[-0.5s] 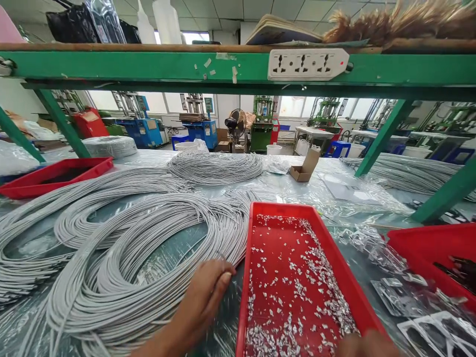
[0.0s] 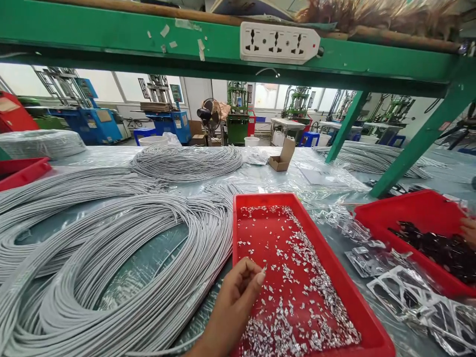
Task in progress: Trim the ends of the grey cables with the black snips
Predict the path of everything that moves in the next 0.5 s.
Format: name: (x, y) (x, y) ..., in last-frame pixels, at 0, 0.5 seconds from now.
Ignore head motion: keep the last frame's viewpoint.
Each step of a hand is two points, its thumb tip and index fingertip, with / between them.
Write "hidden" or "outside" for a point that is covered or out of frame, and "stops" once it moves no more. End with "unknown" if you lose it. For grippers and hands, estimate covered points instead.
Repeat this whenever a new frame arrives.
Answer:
grey cable: (260, 273) (269, 286)
left hand: (264, 267)/(261, 280) (272, 285)/(267, 300)

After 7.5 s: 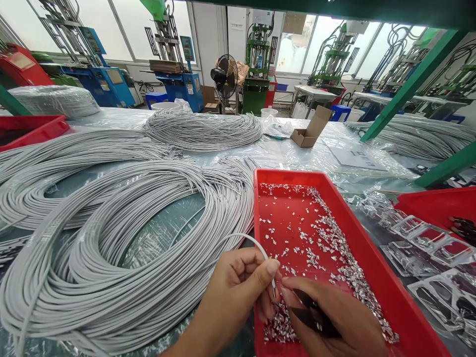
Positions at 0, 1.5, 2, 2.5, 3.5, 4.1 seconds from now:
black snips: hidden (318, 283) (330, 297) (351, 312) (337, 277) (331, 287)
grey cable: (254, 242) (259, 245) (260, 247) (300, 286) (294, 281) (286, 270)
left hand: (292, 268)/(277, 292) (282, 260)/(296, 287) (280, 256)/(285, 302) (292, 286)/(309, 289) (284, 288)/(309, 286) (297, 276)/(289, 278)

